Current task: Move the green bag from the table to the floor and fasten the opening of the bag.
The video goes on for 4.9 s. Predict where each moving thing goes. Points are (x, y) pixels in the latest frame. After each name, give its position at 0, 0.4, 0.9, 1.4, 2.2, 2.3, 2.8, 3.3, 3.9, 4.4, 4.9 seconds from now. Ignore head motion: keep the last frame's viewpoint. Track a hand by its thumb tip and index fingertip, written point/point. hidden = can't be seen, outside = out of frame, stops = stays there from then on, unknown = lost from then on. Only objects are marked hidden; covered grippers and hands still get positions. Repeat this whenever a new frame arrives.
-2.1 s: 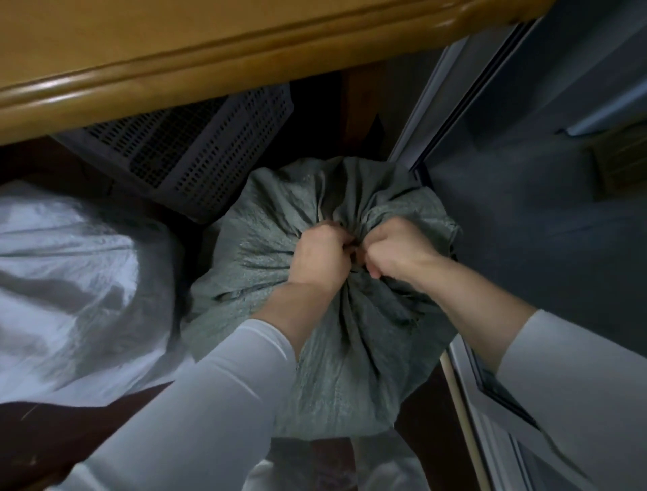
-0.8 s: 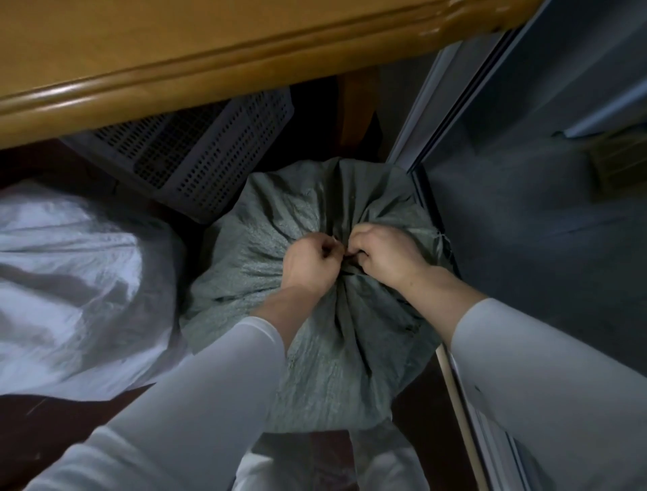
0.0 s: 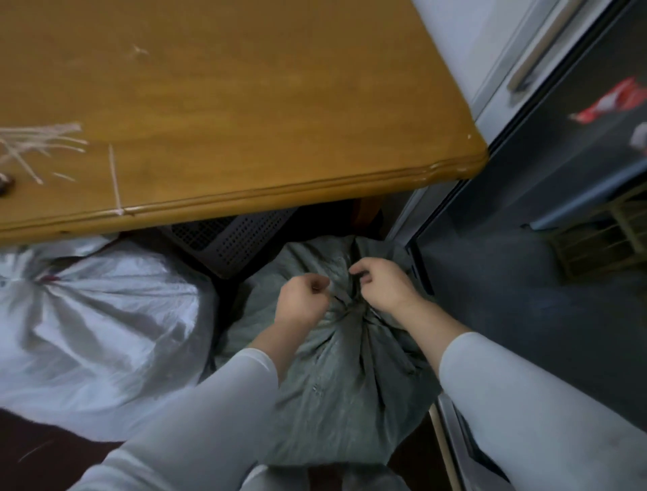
green woven bag: (334, 349) (334, 349) (334, 349) (334, 349) (334, 349) (334, 349) (334, 349) (360, 347) (360, 345) (357, 341) (330, 345)
black-handled scissors: (4, 183) (4, 183) (4, 183) (4, 180) (171, 177) (223, 188) (387, 277) (424, 339) (386, 326) (381, 316) (397, 339)
left hand: (320, 289)/(325, 279) (184, 235)/(191, 226) outside outside (160, 161)/(160, 174) (225, 173)/(225, 186) (374, 278)/(383, 289) (371, 306)/(365, 310) (360, 287)/(356, 307) (362, 294)/(364, 300) (344, 291)/(343, 293)
right hand: (366, 283)/(347, 271) (210, 216)/(192, 218) (1, 189)/outside outside (171, 196)/(171, 192) (227, 209)/(232, 212) (396, 306)/(397, 310) (427, 332)/(432, 367) (397, 309)/(389, 342) (379, 320)/(394, 342) (393, 333)/(398, 369)

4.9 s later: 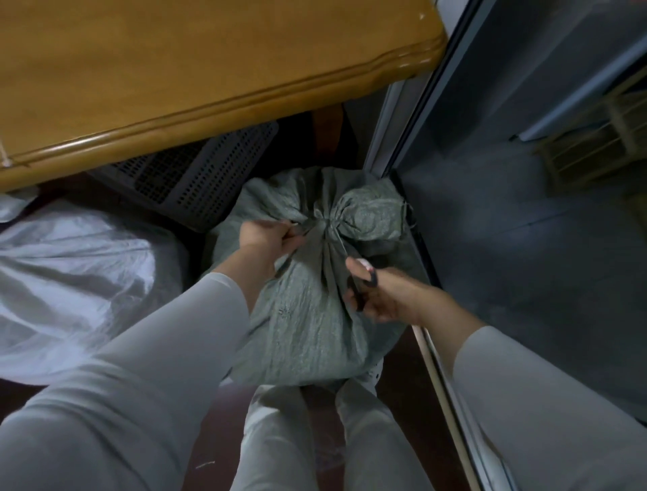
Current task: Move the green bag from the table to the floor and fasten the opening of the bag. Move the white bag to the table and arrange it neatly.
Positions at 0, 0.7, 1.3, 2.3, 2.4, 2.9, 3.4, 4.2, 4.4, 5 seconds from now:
green woven bag: (318, 278) (318, 278) (318, 278) (318, 278) (282, 294) (310, 289) (307, 281) (295, 286) (289, 288) (323, 362)
black-handled scissors: (353, 268) (140, 133) (49, 95) (44, 83) stops
left hand: (291, 225)/(288, 227) (39, 143)/(37, 139) (0, 129)/outside (193, 223)/(187, 193) (237, 252)/(223, 218) (298, 259)/(289, 223) (307, 243)/(287, 216) (275, 272)/(242, 238) (257, 265)/(246, 270) (277, 295)/(278, 298)
right hand: (338, 261)/(348, 297) (109, 162)/(148, 161) (20, 103)/(49, 104) (263, 212)/(262, 186) (310, 248)/(308, 213) (343, 230)/(332, 205) (325, 224)/(326, 224) (335, 248)/(333, 247) (331, 249)/(331, 247) (399, 264)/(391, 259)

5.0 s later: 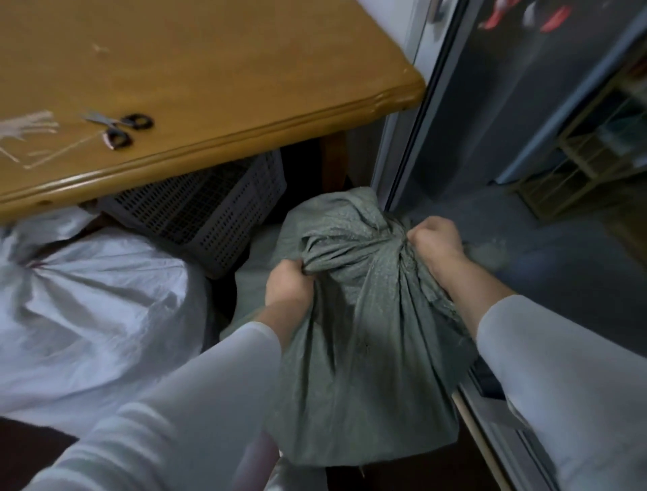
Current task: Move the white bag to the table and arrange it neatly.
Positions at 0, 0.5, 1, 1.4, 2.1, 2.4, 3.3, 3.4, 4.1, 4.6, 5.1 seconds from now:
green woven bag: (359, 334) (417, 286) (535, 81) outside hidden hidden outside outside outside outside outside
left hand: (314, 268)/(314, 276) (384, 137)/(427, 166) unknown
right hand: (417, 236)/(409, 236) outside unknown

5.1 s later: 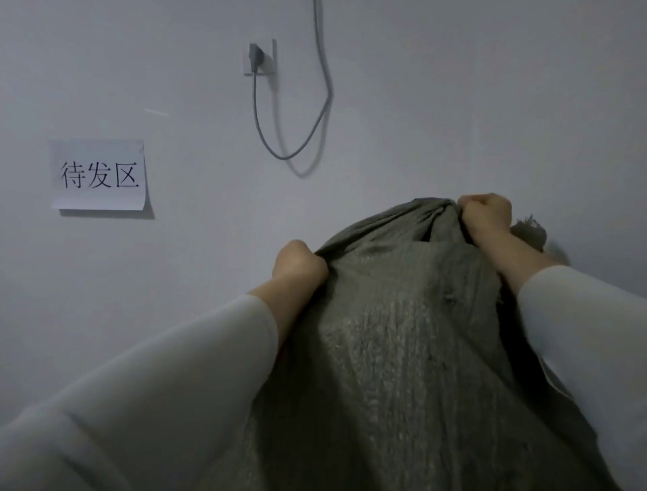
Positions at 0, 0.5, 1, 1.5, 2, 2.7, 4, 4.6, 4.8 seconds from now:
green woven bag: (404, 359) (420, 440) outside outside outside outside stops
left hand: (311, 259)/(309, 261) (341, 314)/(319, 327) (335, 423)/(323, 361) (335, 404)/(330, 362) (332, 399)/(328, 361) outside outside outside outside
right hand: (463, 207)/(461, 206) (464, 265)/(460, 273) (343, 406)/(361, 334) (366, 416)/(381, 363) (366, 414)/(378, 367) outside unknown

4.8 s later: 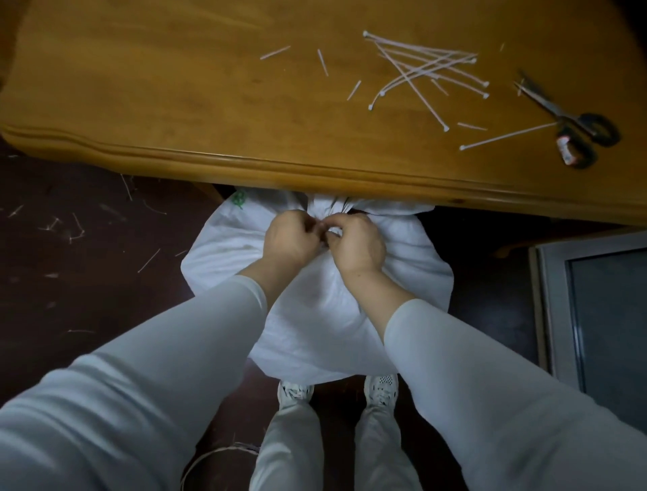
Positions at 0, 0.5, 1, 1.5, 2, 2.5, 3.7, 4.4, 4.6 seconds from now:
white woven bag: (318, 289) (321, 289) (330, 322) outside hidden hidden hidden hidden hidden
left hand: (321, 222)/(318, 234) (253, 241)/(179, 246) (202, 293)/(198, 295) (260, 404)/(258, 393) unknown
right hand: (331, 227)/(321, 219) (331, 232)/(333, 235) (354, 282)/(357, 282) (542, 428)/(535, 418) unknown

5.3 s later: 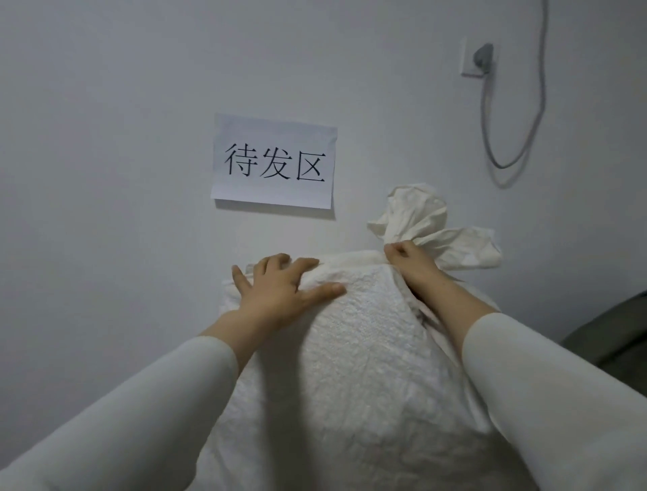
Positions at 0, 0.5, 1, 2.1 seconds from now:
white woven bag: (349, 375) (353, 422) (357, 410) (373, 457)
left hand: (342, 288)/(317, 261) (306, 310)/(259, 266) (315, 338)/(271, 286) (363, 404)/(335, 314)
right hand: (384, 245)/(385, 249) (391, 338)/(392, 279) (387, 352)/(407, 311) (391, 375)/(405, 319)

